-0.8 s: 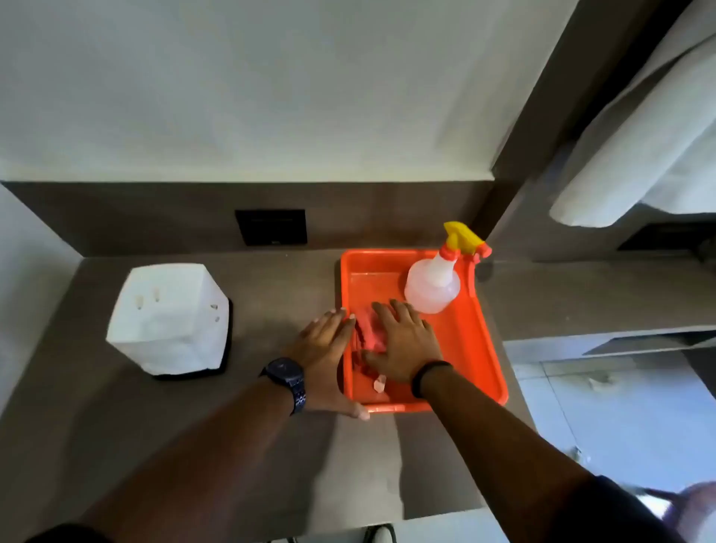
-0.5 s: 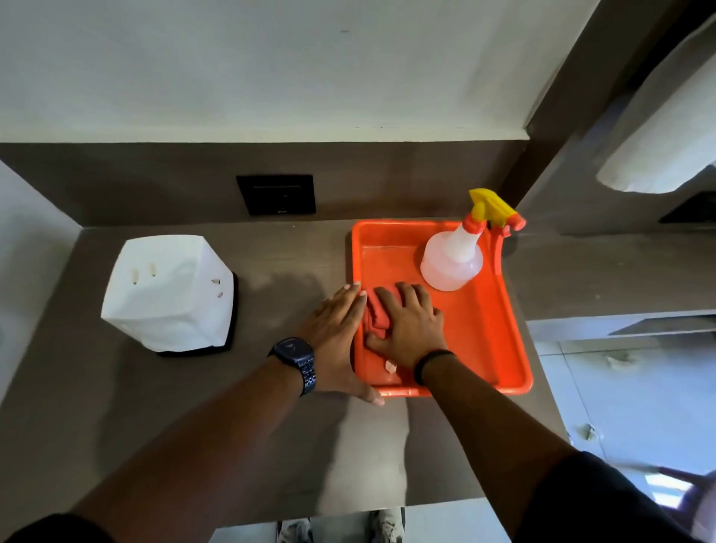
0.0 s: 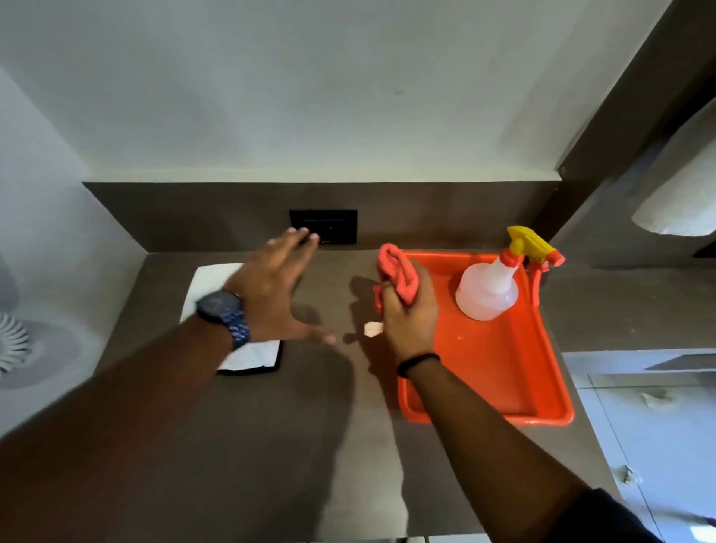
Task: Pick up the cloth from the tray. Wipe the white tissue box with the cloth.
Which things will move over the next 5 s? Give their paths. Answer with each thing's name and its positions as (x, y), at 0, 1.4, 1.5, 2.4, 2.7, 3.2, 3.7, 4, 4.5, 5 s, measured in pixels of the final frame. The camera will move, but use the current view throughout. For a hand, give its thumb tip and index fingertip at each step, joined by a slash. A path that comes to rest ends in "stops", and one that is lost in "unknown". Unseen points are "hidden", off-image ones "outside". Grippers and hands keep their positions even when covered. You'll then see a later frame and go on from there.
red cloth: (396, 274) (267, 311) (267, 295) (266, 315) (273, 284) (270, 293) (269, 294) (203, 286) (218, 292) (234, 286)
white tissue box: (229, 325) (234, 318) (233, 318) (231, 319) (232, 318) (232, 319) (222, 318) (207, 329) (211, 324) (216, 322)
left hand: (334, 338)/(314, 233) (230, 358)/(243, 261) (230, 357)/(243, 260) (229, 357)/(242, 258) (230, 355)/(242, 257) (230, 354)/(241, 257) (226, 355)/(219, 255) (208, 346)/(185, 244) (217, 346)/(202, 246) (220, 346)/(201, 249)
right hand: (387, 291)/(386, 252) (267, 293)/(266, 283) (267, 277)/(271, 265) (265, 302)/(264, 291) (272, 269)/(273, 264) (273, 277)/(259, 277) (265, 271)/(267, 272) (182, 288)/(203, 259) (201, 303)/(217, 272) (218, 297)/(232, 265)

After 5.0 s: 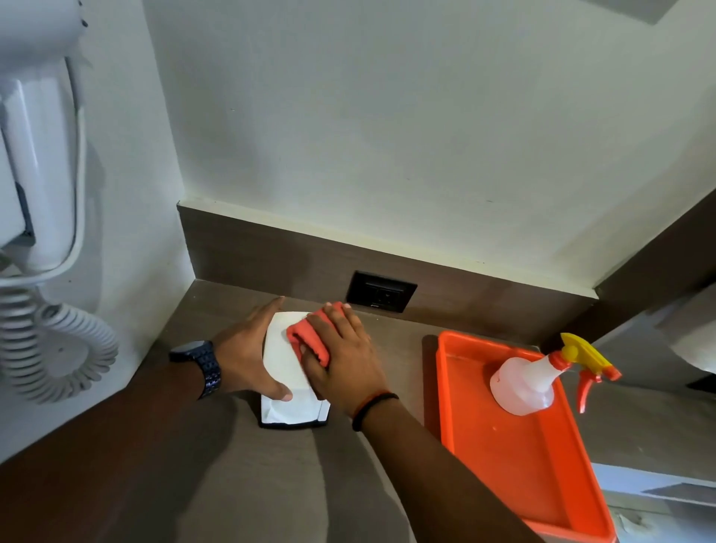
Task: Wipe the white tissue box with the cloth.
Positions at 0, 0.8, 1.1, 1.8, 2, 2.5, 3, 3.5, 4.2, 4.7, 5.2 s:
red cloth: (310, 337) (390, 356) (395, 359) (337, 382) (322, 388) (334, 360) (337, 352) (332, 350) (331, 364) (326, 363) (412, 365)
white tissue box: (291, 371) (318, 367) (312, 365) (295, 368) (298, 363) (294, 364) (294, 364) (293, 364) (294, 364) (291, 364) (306, 370)
left hand: (294, 397)/(283, 293) (343, 398)/(313, 296) (332, 384)/(326, 316) (287, 405)/(313, 310) (288, 404)/(315, 311) (293, 400)/(314, 311) (296, 402)/(315, 309) (294, 403)/(313, 310) (294, 401)/(313, 309) (292, 401)/(310, 311) (337, 421)/(342, 305)
right hand: (297, 346)/(308, 315) (395, 340)/(401, 335) (401, 341)/(407, 332) (332, 365)/(337, 356) (316, 372)/(333, 361) (332, 347)/(322, 341) (337, 341)/(323, 336) (333, 339)/(335, 323) (329, 351)/(318, 347) (330, 344)/(323, 345) (441, 335)/(426, 329)

